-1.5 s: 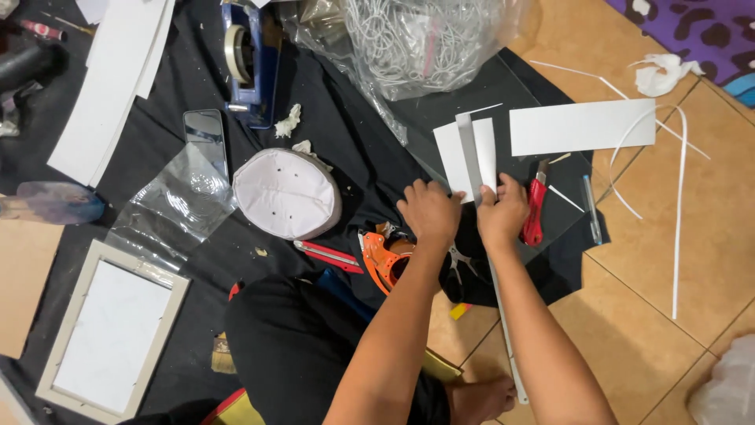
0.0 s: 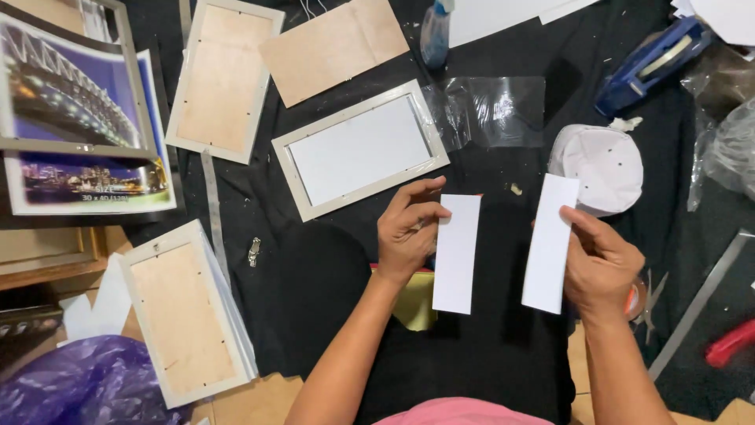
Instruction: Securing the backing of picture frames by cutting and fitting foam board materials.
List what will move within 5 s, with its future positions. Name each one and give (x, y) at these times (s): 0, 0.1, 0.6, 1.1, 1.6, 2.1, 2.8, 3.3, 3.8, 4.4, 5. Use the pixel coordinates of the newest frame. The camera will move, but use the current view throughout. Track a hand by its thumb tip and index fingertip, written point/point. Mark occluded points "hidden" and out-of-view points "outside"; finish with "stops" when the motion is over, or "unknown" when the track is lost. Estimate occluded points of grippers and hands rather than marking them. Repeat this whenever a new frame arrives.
white foam board strip: (551, 243) (521, 238) (463, 216) (432, 173) (416, 154) (394, 133) (390, 128) stops
white foam board strip: (457, 254) (433, 248) (426, 232) (406, 234) stops
left hand: (446, 221)/(449, 213) (413, 217)/(422, 211) (402, 204)/(412, 200) (396, 173)/(406, 165) (395, 148)/(396, 146) (371, 147)/(365, 130) (380, 154)/(376, 131) (382, 161)/(377, 139) stops
right hand: (560, 228)/(568, 212) (532, 228)/(539, 207) (470, 207)/(480, 187) (430, 166)/(435, 146) (445, 129)/(434, 133) (404, 142)/(410, 141) (411, 142)/(428, 138) (408, 148)/(426, 140) (404, 145)/(428, 140) (407, 147)/(426, 130) (396, 146)/(410, 133)

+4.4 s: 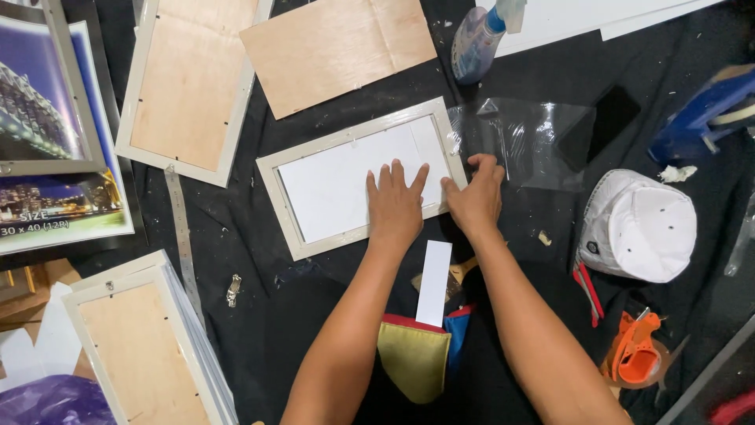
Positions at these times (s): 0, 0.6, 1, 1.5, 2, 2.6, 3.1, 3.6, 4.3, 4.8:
white foam board strip: (429, 158) (432, 156) (432, 154) (433, 152) (488, 183) (504, 258) (563, 327) (564, 339) outside outside
black-handled scissors: (665, 369) (665, 369) (665, 369) (665, 369) (665, 369) (665, 369) (632, 374) (638, 369) (683, 412) outside
left hand: (418, 198)/(424, 167) (413, 197)/(419, 166) (410, 199)/(419, 167) (413, 199)/(421, 166) (442, 201)/(441, 173) (488, 256)/(477, 256) (568, 344)/(546, 298) (554, 337)/(566, 334) outside outside/(518, 423)
right hand: (447, 181)/(473, 162) (434, 179)/(452, 164) (435, 173)/(447, 161) (435, 148)/(443, 147) (498, 179)/(499, 170) (645, 377)/(645, 371) (610, 385)/(633, 378) (624, 382)/(640, 374) outside/(660, 395) outside/(563, 423)

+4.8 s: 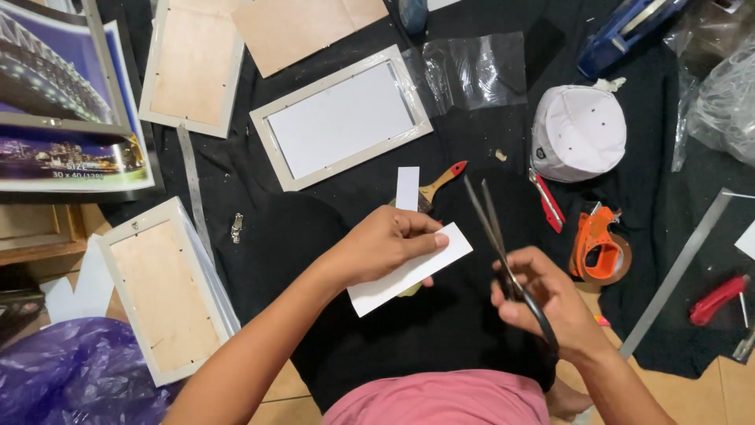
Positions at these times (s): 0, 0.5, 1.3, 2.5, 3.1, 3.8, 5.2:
white foam board strip: (410, 270) (399, 274) (397, 275) (412, 279) (418, 288) (432, 242) (375, 82)
black-handled scissors: (507, 269) (491, 302) (488, 302) (499, 289) (495, 292) (567, 244) (553, 225)
left hand: (444, 245)/(445, 252) (434, 256)/(428, 264) (433, 255)/(432, 261) (442, 252)/(442, 260) (449, 267)/(449, 273) (430, 211)/(440, 211) (348, 73)/(352, 61)
right hand: (499, 313)/(498, 270) (488, 352)/(487, 304) (483, 348)/(484, 305) (504, 336)/(498, 298) (495, 338)/(489, 297) (540, 271)/(578, 245) (391, 93)/(392, 94)

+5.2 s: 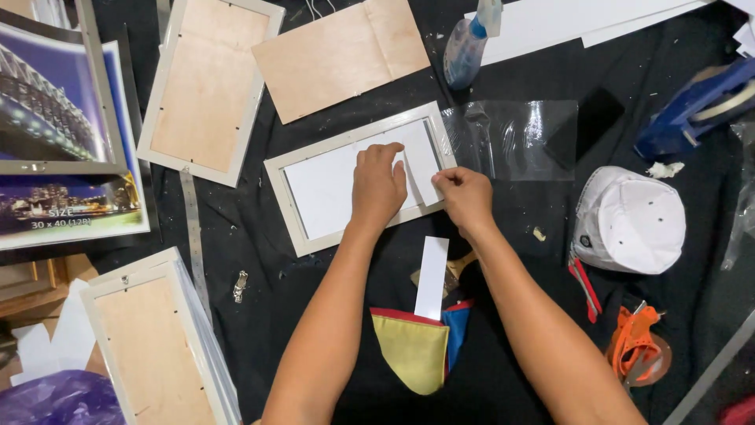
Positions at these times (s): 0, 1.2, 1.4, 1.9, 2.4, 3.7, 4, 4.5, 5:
left hand: (398, 163)/(402, 147) (411, 179)/(403, 154) (410, 180)/(406, 154) (416, 181)/(413, 156) (428, 187)/(417, 157) stops
right hand: (439, 179)/(439, 178) (426, 195)/(410, 173) (425, 195)/(418, 174) (423, 198)/(419, 171) (495, 172)/(490, 161) (470, 175)/(473, 170) (465, 176)/(466, 168) (476, 166)/(477, 148) (716, 126)/(708, 129)

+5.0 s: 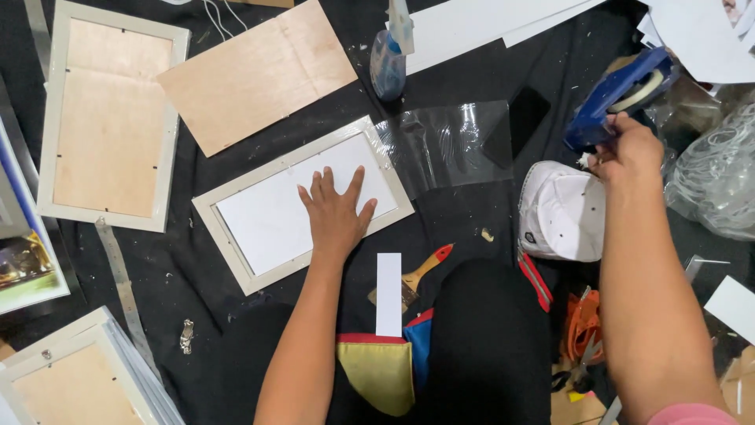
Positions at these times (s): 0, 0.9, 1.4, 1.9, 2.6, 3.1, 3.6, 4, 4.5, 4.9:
right hand: (619, 114)/(613, 118) (613, 145)/(609, 145) (500, 147)/(500, 139) (398, 175)/(413, 152) (378, 180)/(390, 163) (362, 182)/(376, 167) (373, 182)/(401, 156) (415, 138)/(433, 139) (629, 126)/(629, 141) (624, 125)/(621, 123)

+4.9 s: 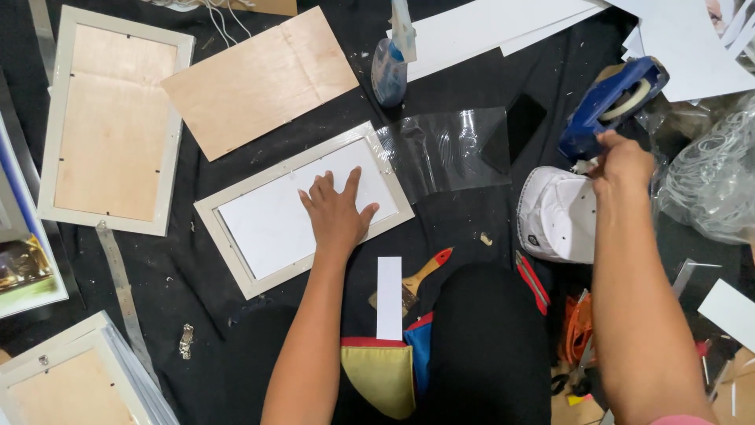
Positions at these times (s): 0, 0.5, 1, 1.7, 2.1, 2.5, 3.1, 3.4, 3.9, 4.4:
left hand: (374, 205)/(354, 170) (372, 205)/(354, 171) (373, 208)/(355, 175) (375, 208)/(358, 174) (376, 208)/(359, 174) (376, 207)/(358, 173) (375, 205)/(355, 172) (373, 206)/(356, 172) (355, 195)/(354, 172) (351, 198)/(354, 171)
right hand: (610, 135)/(606, 133) (581, 148)/(577, 152) (354, 156)/(364, 135) (361, 162)/(381, 130) (378, 124)/(397, 131) (628, 129)/(614, 139) (587, 150)/(587, 152) (593, 148)/(591, 154) (379, 206)/(389, 191) (372, 206)/(385, 193)

